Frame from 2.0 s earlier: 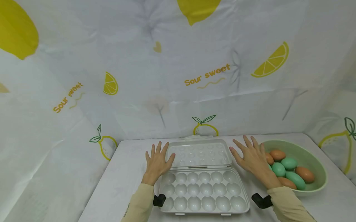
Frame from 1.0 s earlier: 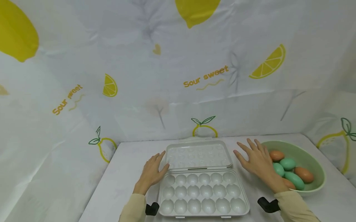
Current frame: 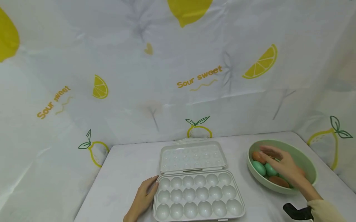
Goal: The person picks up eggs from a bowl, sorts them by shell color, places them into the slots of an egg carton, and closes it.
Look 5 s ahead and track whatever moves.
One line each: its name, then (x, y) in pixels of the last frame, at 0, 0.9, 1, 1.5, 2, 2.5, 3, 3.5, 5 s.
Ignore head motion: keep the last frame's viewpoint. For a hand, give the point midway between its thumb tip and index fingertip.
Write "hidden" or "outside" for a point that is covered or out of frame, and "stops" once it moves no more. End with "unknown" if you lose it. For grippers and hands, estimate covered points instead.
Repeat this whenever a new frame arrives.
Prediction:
brown egg: (258, 157) (258, 156) (257, 156) (257, 159) (256, 159) (257, 156) (252, 151) (238, 150) (196, 163)
right hand: (266, 151) (261, 155) (261, 155) (258, 158) (258, 160) (258, 155) (254, 151) (241, 150) (197, 164)

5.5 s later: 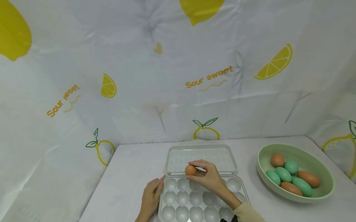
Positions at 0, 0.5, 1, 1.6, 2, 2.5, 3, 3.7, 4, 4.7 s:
brown egg: (191, 171) (179, 176) (171, 180) (170, 183) stops
right hand: (191, 172) (179, 176) (172, 180) (170, 182) (171, 184) (171, 185) (171, 183) (180, 177) (185, 175) (202, 171)

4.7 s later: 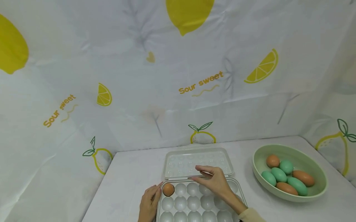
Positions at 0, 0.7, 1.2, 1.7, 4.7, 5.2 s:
brown egg: (286, 189) (286, 189) (286, 189) (286, 189) hidden (276, 175)
right hand: (198, 174) (217, 170) (231, 168) (249, 164) unknown

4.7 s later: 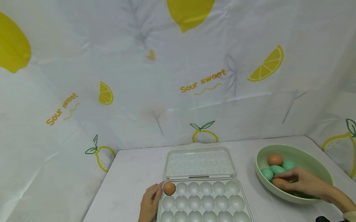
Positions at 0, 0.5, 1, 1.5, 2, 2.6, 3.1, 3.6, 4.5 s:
brown egg: hidden (279, 176) (274, 164) (270, 164) (267, 161) (262, 160) (251, 160) (241, 161) (218, 166)

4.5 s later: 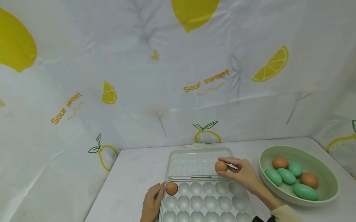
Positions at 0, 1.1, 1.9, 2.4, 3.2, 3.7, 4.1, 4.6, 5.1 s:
brown egg: (221, 167) (185, 182) (184, 188) stops
right hand: (223, 166) (186, 182) (183, 189) (184, 189) (183, 187) (189, 177) (200, 171) (217, 163) (234, 158)

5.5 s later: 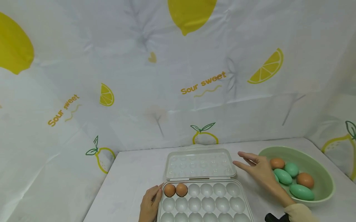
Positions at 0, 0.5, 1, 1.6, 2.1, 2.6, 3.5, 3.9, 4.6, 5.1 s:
brown egg: (277, 163) (277, 163) (277, 163) (277, 163) (277, 163) (275, 165) (268, 167) (267, 161) (262, 157) (252, 159)
right hand: (241, 158) (256, 158) (273, 159) (279, 160) (283, 163) (282, 164) (271, 167) (271, 161) (266, 156) (256, 159)

